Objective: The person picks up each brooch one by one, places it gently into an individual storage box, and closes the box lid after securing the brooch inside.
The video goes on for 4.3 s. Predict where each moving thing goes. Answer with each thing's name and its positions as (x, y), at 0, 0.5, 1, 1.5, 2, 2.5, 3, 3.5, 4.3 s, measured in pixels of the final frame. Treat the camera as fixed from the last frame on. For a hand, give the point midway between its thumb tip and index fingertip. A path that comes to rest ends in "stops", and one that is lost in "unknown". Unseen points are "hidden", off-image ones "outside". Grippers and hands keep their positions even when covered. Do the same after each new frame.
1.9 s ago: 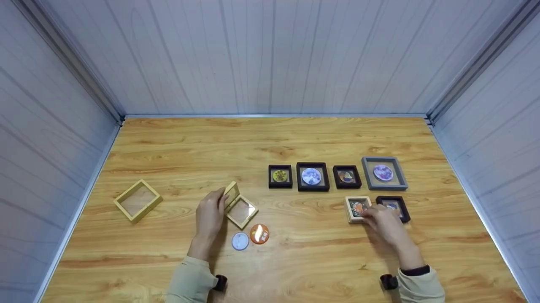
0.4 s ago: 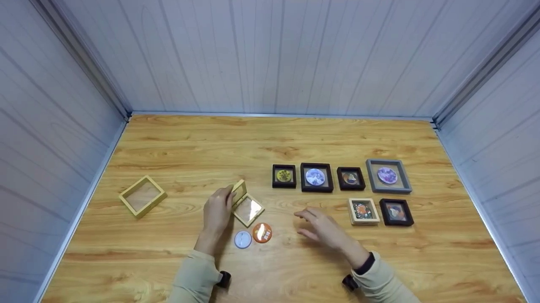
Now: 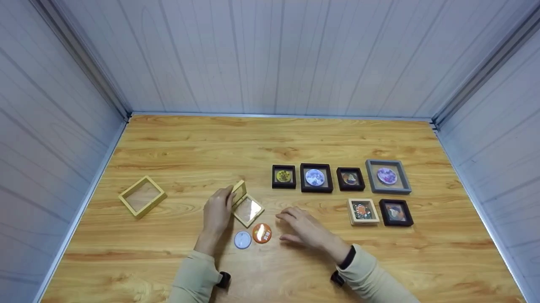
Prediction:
round orange brooch: (262, 233) (262, 233) (262, 234) (261, 234) (259, 231) (252, 220) (248, 212) (247, 209) (246, 208)
right hand: (275, 225) (260, 230) (256, 232) (256, 233) (253, 228) (246, 220) (244, 209) stops

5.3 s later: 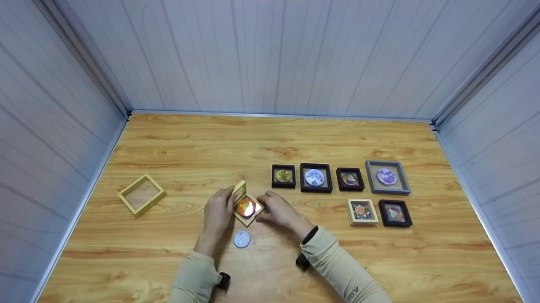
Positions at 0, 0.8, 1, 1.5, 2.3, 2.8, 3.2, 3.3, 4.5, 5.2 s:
small yellow storage box: (246, 207) (248, 207) (251, 209) (248, 206) (247, 207) (247, 207) (245, 208) (245, 209) (264, 213) (278, 217)
round orange brooch: (246, 208) (246, 208) (246, 208) (246, 208) (246, 208) (246, 208) (246, 208) (246, 209) (264, 213) (278, 217)
left hand: (232, 189) (237, 196) (243, 202) (250, 213) (252, 217) (248, 214) (228, 210) (222, 209) (145, 204) (148, 207)
right hand: (253, 209) (254, 209) (254, 209) (254, 209) (254, 208) (254, 207) (250, 211) (251, 212) (267, 219) (280, 224)

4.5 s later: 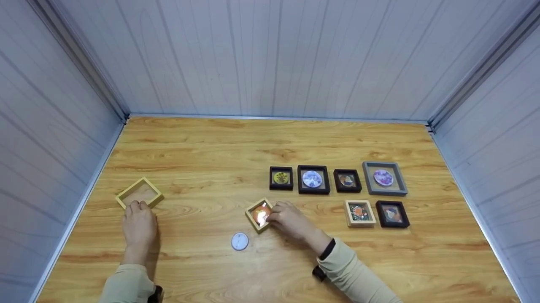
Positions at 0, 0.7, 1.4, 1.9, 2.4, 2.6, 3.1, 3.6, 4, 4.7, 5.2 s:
small yellow storage box: (262, 215) (275, 219) (291, 217) (302, 216) (313, 215) (317, 214) (325, 213) stops
large yellow storage box: (139, 197) (142, 199) (166, 201) (185, 200) (201, 201) (205, 201) (211, 202) (216, 203) stops
round orange brooch: (262, 215) (276, 219) (291, 217) (302, 216) (313, 215) (317, 214) (325, 213) stops
left hand: (143, 207) (145, 211) (172, 209) (192, 209) (208, 211) (213, 212) (220, 213) (223, 208) (219, 201) (207, 193) (200, 189)
right hand: (265, 221) (278, 226) (292, 226) (304, 225) (315, 224) (318, 224) (325, 222) (325, 219) (314, 219) (278, 223) (254, 228)

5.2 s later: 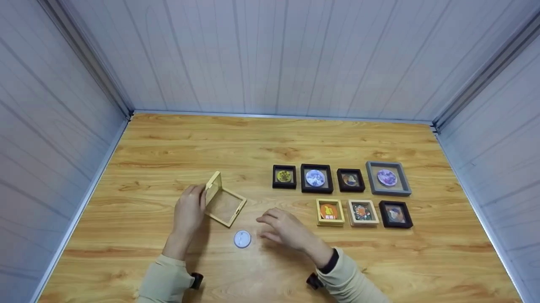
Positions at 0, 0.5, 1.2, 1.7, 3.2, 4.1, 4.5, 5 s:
round blue brooch: (242, 239) (242, 239) (241, 240) (241, 244) (253, 234) (252, 237) (246, 233) (237, 224)
right hand: (257, 226) (242, 236) (236, 245) (240, 242) (250, 230) (248, 236) (242, 233) (232, 223)

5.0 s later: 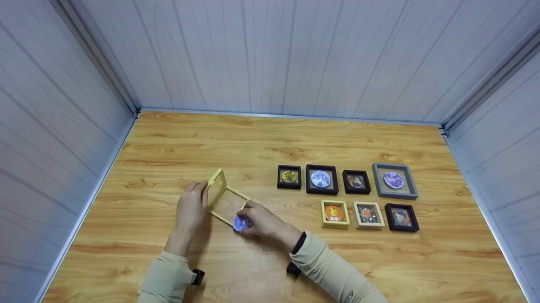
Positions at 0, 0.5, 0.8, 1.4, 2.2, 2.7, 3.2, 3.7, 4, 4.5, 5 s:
round blue brooch: (241, 223) (233, 210) (231, 205) stops
left hand: (205, 184) (205, 183) (206, 183) (206, 184) (206, 185) (207, 185) (211, 187) (225, 197) (233, 204) (238, 210) (238, 213)
right hand: (236, 223) (228, 209) (227, 205) (224, 205) (227, 202) (238, 201) (243, 203) stops

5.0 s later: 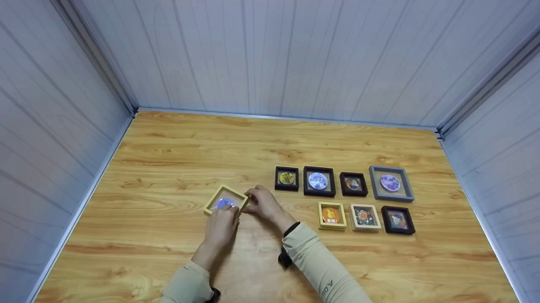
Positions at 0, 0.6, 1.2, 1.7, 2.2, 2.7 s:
large yellow storage box: (226, 204) (226, 203) (228, 203) (242, 206) (259, 210) (277, 211)
round blue brooch: (225, 205) (226, 205) (227, 205) (240, 208) (256, 210) (276, 212)
left hand: (235, 214) (234, 215) (235, 215) (246, 218) (261, 224) (276, 225)
right hand: (240, 202) (242, 202) (257, 207) (272, 219) (293, 233) (325, 230)

